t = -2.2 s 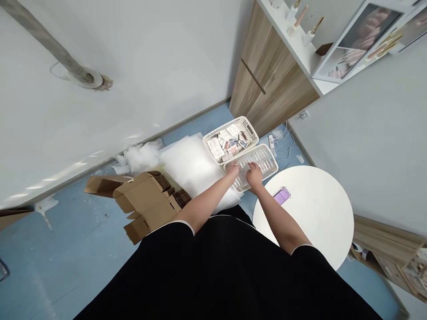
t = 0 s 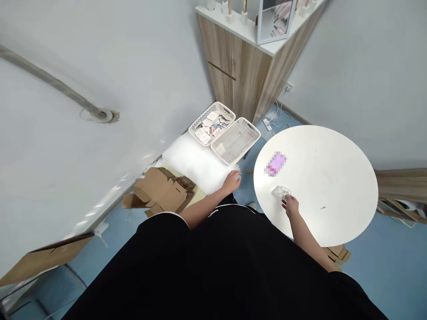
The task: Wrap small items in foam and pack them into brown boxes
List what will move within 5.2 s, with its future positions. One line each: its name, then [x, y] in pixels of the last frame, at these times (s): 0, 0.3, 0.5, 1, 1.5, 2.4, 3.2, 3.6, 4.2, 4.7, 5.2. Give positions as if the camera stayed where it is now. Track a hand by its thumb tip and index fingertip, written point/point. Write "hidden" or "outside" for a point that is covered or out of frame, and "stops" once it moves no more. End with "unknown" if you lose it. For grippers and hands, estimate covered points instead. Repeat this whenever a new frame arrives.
small clear plastic case: [280, 192] [287, 196] [291, 199] [293, 199] [293, 199] [293, 199] [293, 199] [293, 198] [300, 214] [299, 215] hidden
white foam sheet: [197, 163] [197, 163] [197, 163] [197, 163] [204, 162] [297, 196] [289, 192] [291, 194] [290, 190] [299, 187] [294, 183]
left hand: [240, 178]/[243, 174] [261, 195]/[262, 191] [247, 193]/[247, 188] [219, 195]/[216, 187] [217, 196]/[217, 190] [275, 209]/[279, 204] [282, 202]/[289, 192] [288, 202]/[293, 191] [294, 216]/[301, 208] [294, 216]/[298, 203] [290, 208]/[289, 208]

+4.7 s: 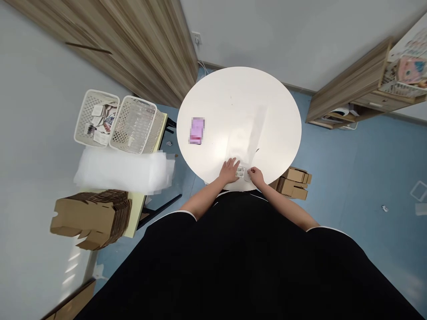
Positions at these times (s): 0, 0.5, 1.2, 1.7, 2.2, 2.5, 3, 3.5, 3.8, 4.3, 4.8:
white foam sheet: [246, 145] [240, 143] [238, 138] [240, 136] [243, 136] [243, 134] [243, 141] [244, 135] [249, 134] stops
left hand: [236, 175]/[237, 162] [230, 170]/[230, 171] [239, 177]/[239, 172] [238, 178]/[241, 172] [239, 179]/[242, 171] [239, 180]/[241, 171] [239, 175]/[242, 171] [237, 165]/[242, 164] [238, 160]/[242, 159] [239, 153]/[240, 149] [238, 152]/[240, 151]
right hand: [248, 171]/[249, 173] [239, 170]/[236, 170] [244, 167]/[242, 162] unknown

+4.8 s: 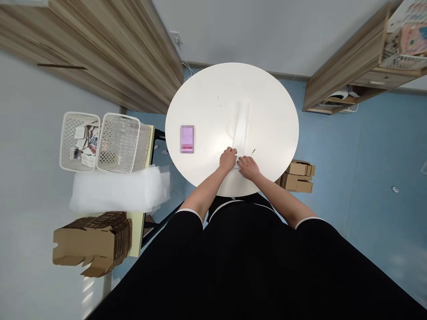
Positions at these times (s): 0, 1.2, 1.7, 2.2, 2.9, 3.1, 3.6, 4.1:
white foam sheet: [241, 135] [236, 139] [245, 143] [235, 154] [241, 148] [239, 155] [237, 164] [236, 162]
left hand: [234, 156]/[236, 155] [235, 159]/[235, 153] [234, 168]/[239, 160] [237, 178]/[237, 172] [235, 162]/[238, 157] [233, 172]/[238, 165] [233, 173]/[235, 170] [232, 162]/[233, 160]
right hand: [240, 170]/[237, 163] [243, 160]/[242, 150] [241, 169]/[239, 157] [242, 176]/[240, 170] [243, 163]/[241, 154] [241, 173]/[238, 164] [242, 173]/[241, 169] [243, 161]/[242, 155]

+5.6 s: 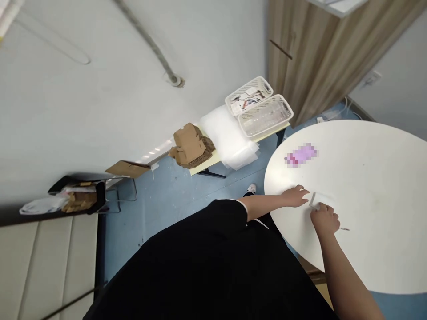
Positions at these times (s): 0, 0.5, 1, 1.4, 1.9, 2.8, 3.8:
white foam sheet: [322, 202] [303, 200] [303, 200] [303, 200] [303, 200] [303, 200] [319, 199]
brown cardboard mailer box: [188, 143] [188, 143] [184, 145] [184, 147] [177, 144] [251, 155] [294, 184]
left hand: [305, 200]/[309, 193] [213, 165]/[214, 162] [176, 160]/[178, 159] [174, 158]/[175, 160] [165, 155]/[168, 154] [231, 156]/[234, 148] [276, 180]/[274, 172]
right hand: [316, 209]/[319, 201] [227, 160]/[227, 156] [201, 144]/[204, 144] [202, 144]/[202, 142] [197, 139]/[197, 140] unknown

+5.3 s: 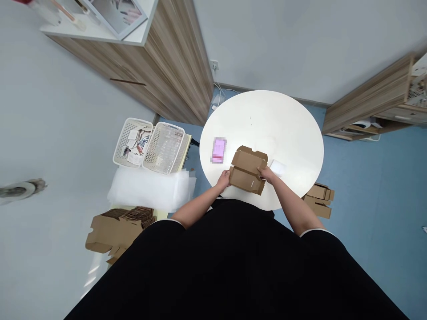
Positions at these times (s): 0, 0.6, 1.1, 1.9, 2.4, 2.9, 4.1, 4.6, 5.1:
white foam sheet: [278, 168] [278, 168] [278, 168] [278, 168] [277, 168] [262, 182] [246, 177] hidden hidden
brown cardboard mailer box: [248, 170] [247, 170] [246, 170] [250, 167] [250, 166] [250, 166] [248, 175] [243, 179] [243, 180]
left hand: [231, 171]/[230, 172] [232, 175]/[232, 172] [230, 175]/[231, 172] [238, 174]/[235, 169] [270, 177]/[268, 173] [259, 180]/[256, 178] [236, 161]/[242, 163] [233, 180]/[231, 175] [233, 182]/[233, 183]
right hand: [256, 166]/[256, 166] [264, 180]/[264, 176] [253, 181]/[254, 181] [261, 175]/[262, 177] [274, 168]/[278, 168] [261, 184]/[265, 182] [269, 167]/[259, 171] [251, 191]/[254, 188] [251, 193]/[252, 186]

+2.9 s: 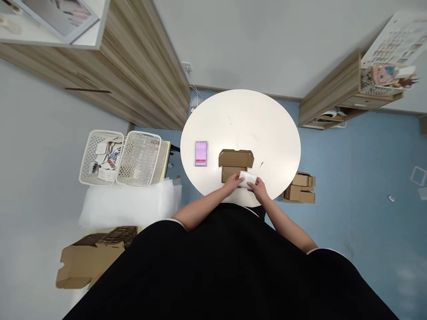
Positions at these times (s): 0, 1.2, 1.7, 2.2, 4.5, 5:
white foam sheet: [248, 180] [231, 177] hidden hidden hidden hidden
brown cardboard mailer box: [235, 165] [234, 174] [231, 179] [231, 180] [301, 186] [291, 182]
left hand: [244, 178]/[242, 176] [220, 162]/[226, 163] [220, 182]/[217, 177] [220, 184]/[221, 184] [330, 183]/[326, 176] unknown
right hand: [248, 181]/[251, 179] [253, 164]/[244, 169] [239, 189]/[242, 186] [240, 192]/[240, 185] unknown

